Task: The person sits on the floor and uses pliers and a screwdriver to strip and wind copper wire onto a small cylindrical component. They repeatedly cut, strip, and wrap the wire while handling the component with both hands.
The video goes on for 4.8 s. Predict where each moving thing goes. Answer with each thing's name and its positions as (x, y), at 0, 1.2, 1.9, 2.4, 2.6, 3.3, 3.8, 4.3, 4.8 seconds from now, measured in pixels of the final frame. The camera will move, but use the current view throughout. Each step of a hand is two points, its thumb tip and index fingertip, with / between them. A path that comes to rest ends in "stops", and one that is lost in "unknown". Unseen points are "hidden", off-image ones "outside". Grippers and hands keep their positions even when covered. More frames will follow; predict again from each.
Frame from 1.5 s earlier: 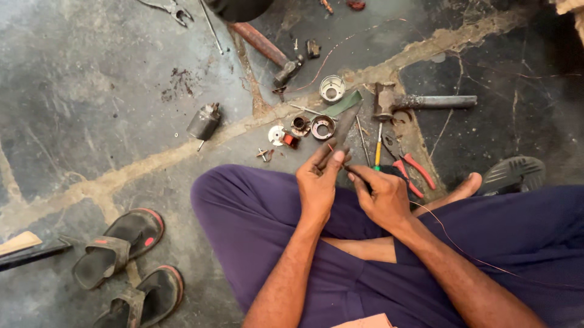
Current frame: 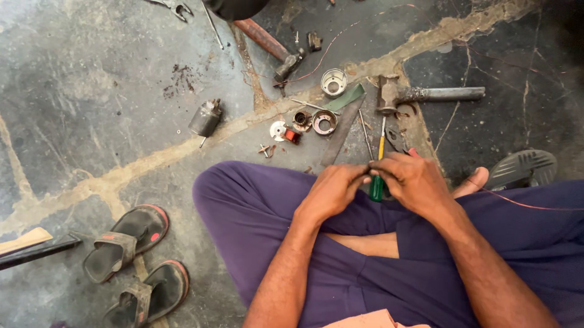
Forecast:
copper wire: (370, 168) (351, 152) (370, 156) (372, 162) (372, 163) (376, 172) (380, 175) (380, 179) (380, 185)
left hand: (369, 177)/(370, 170) (348, 153)/(356, 147) (367, 159)/(373, 150) (372, 168)/(376, 161) (372, 169)/(377, 162) (373, 179)/(382, 175) (370, 179)/(382, 177) (373, 182)/(378, 173) (363, 190)/(375, 180)
right hand: (378, 172)/(374, 163) (359, 169)/(362, 142) (380, 166)/(376, 154) (380, 164)/(378, 150) (382, 167)/(377, 154) (393, 171)/(384, 162) (399, 175)/(391, 168) (390, 184)/(385, 171) (385, 191)/(387, 184)

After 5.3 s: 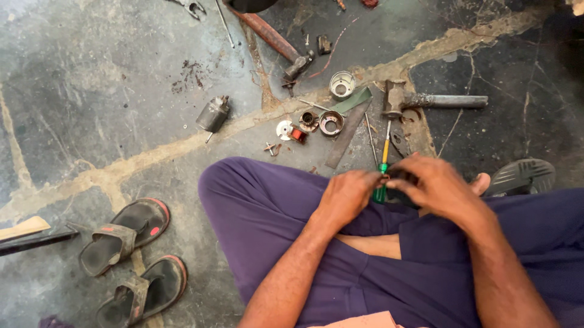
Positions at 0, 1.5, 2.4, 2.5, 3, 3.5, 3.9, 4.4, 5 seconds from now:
copper wire: (384, 179) (358, 153) (380, 162) (379, 166) (338, 139) (329, 142) (357, 149) (363, 149) (314, 140)
left hand: (373, 182)/(379, 175) (356, 159)/(362, 153) (379, 170)/(380, 160) (379, 173)/(380, 166) (336, 142)/(344, 141) (333, 142)/(340, 143) (377, 165)/(357, 146) (363, 152)/(367, 156) (311, 139)/(328, 144)
right hand: (394, 182)/(396, 168) (365, 171)/(371, 135) (388, 162)/(392, 145) (386, 163)/(390, 147) (375, 177)/(367, 162) (356, 193)/(345, 169) (397, 163)/(392, 153) (405, 148)/(407, 144) (359, 202)/(349, 180)

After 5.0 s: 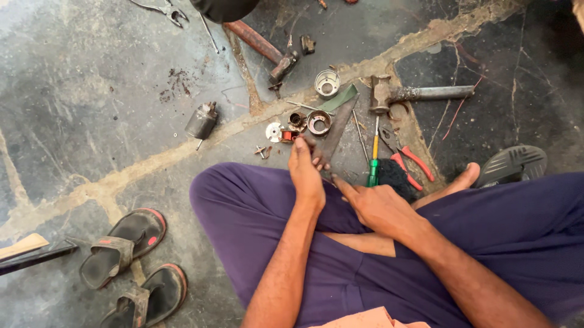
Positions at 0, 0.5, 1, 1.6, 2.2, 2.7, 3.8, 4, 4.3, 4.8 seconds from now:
copper wire: (302, 139) (363, 160) (366, 160) (321, 139) (302, 136) (363, 155) (353, 147) (364, 156) (358, 156) (298, 142)
left hand: (299, 139)/(316, 143) (374, 167)/(360, 158) (368, 167)/(377, 169) (323, 142)/(333, 142) (310, 135)/(317, 137) (369, 161)/(364, 158) (376, 169)/(353, 144) (372, 167)/(364, 159) (360, 158)/(361, 156) (284, 139)/(307, 137)
right hand: (351, 200)/(340, 178) (387, 151)/(391, 143) (385, 147)/(385, 140) (370, 156)/(364, 137) (346, 196)/(338, 177) (386, 150)/(389, 143) (386, 166)/(379, 153) (394, 151)/(391, 141) (394, 148)/(389, 132) (358, 186)/(348, 170)

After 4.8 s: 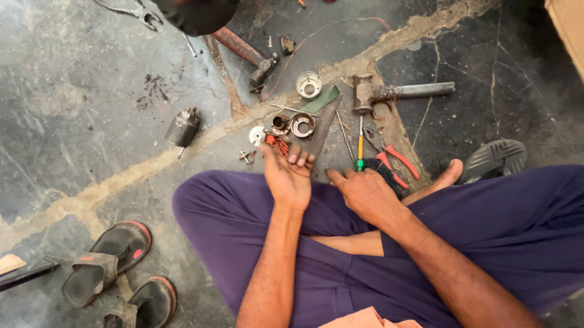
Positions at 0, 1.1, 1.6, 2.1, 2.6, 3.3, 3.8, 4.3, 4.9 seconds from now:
copper wire: (280, 147) (306, 148) (303, 141) (343, 159) (276, 140) (320, 151) (293, 156) (304, 133) (294, 153)
left hand: (266, 144)/(289, 142) (302, 140)/(311, 139) (311, 143)/(307, 139) (344, 158)/(346, 155) (267, 135)/(285, 140) (321, 147)/(326, 149) (273, 150)/(290, 151) (307, 141)/(309, 132) (293, 150)/(303, 148)
right hand: (343, 187)/(332, 172) (345, 174)/(344, 166) (346, 196)/(338, 186) (380, 145)/(371, 131) (332, 206)/(324, 197) (352, 162)/(344, 145) (335, 194)/(315, 168) (335, 194)/(335, 184) (340, 176)/(344, 170)

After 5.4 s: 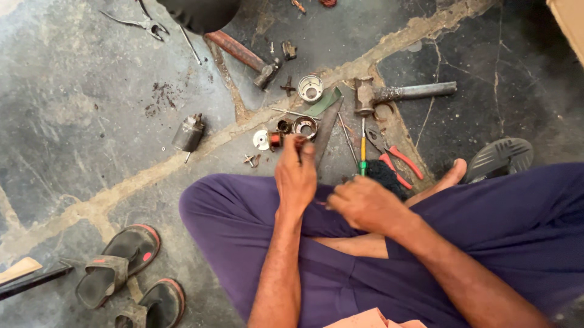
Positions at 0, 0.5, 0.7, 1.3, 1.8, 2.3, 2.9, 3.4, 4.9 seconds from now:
copper wire: (300, 144) (320, 166) (272, 158) (309, 143) (311, 154) (314, 163) (374, 203) (335, 172) (317, 159)
left hand: (310, 144)/(304, 141) (314, 159)/(325, 161) (265, 153)/(280, 155) (312, 146)/(314, 136) (330, 154)/(320, 154) (328, 163)/(332, 161) (394, 211)/(378, 201) (345, 170)/(345, 169) (339, 164)/(337, 160)
right hand: (335, 208)/(335, 202) (355, 170)/(365, 164) (332, 193)/(336, 185) (350, 198)/(337, 186) (361, 195)/(340, 176) (365, 147)/(371, 124) (412, 142)/(382, 123) (416, 118)/(409, 114) (344, 198)/(364, 206)

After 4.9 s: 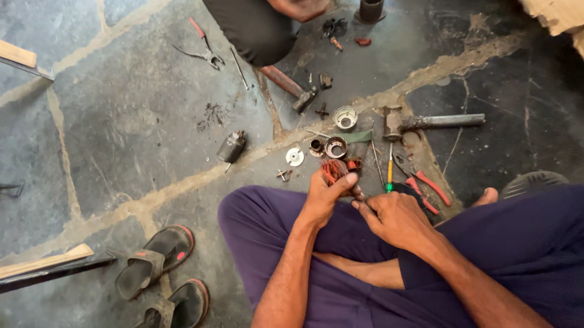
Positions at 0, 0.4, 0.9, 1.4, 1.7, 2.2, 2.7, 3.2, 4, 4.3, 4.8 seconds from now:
copper wire: (333, 170) (310, 162) (365, 176) (396, 199) (325, 170) (323, 165) (316, 175) (309, 172) (357, 180) (384, 200) (319, 174)
small bobbin wound with copper: (353, 165) (353, 165) (353, 165) (353, 165) (354, 171) (356, 181) (357, 190) (363, 190) (411, 167) (432, 159) (377, 189)
left hand: (353, 175)/(352, 172) (322, 157)/(330, 153) (385, 193)/(370, 169) (404, 206)/(400, 204) (332, 165)/(344, 163) (328, 163)/(344, 162) (305, 161)/(324, 161) (302, 157)/(316, 157) (373, 198)/(359, 183) (397, 206)/(392, 202) (322, 166)/(332, 184)
right hand: (356, 207)/(376, 217) (358, 212)/(367, 208) (390, 182)/(389, 178) (405, 168)/(405, 165) (372, 192)/(379, 194) (368, 188)/(373, 160) (358, 201)/(358, 195) (366, 211)/(353, 194) (400, 180)/(403, 156) (419, 172)/(422, 143) (373, 205)/(370, 185)

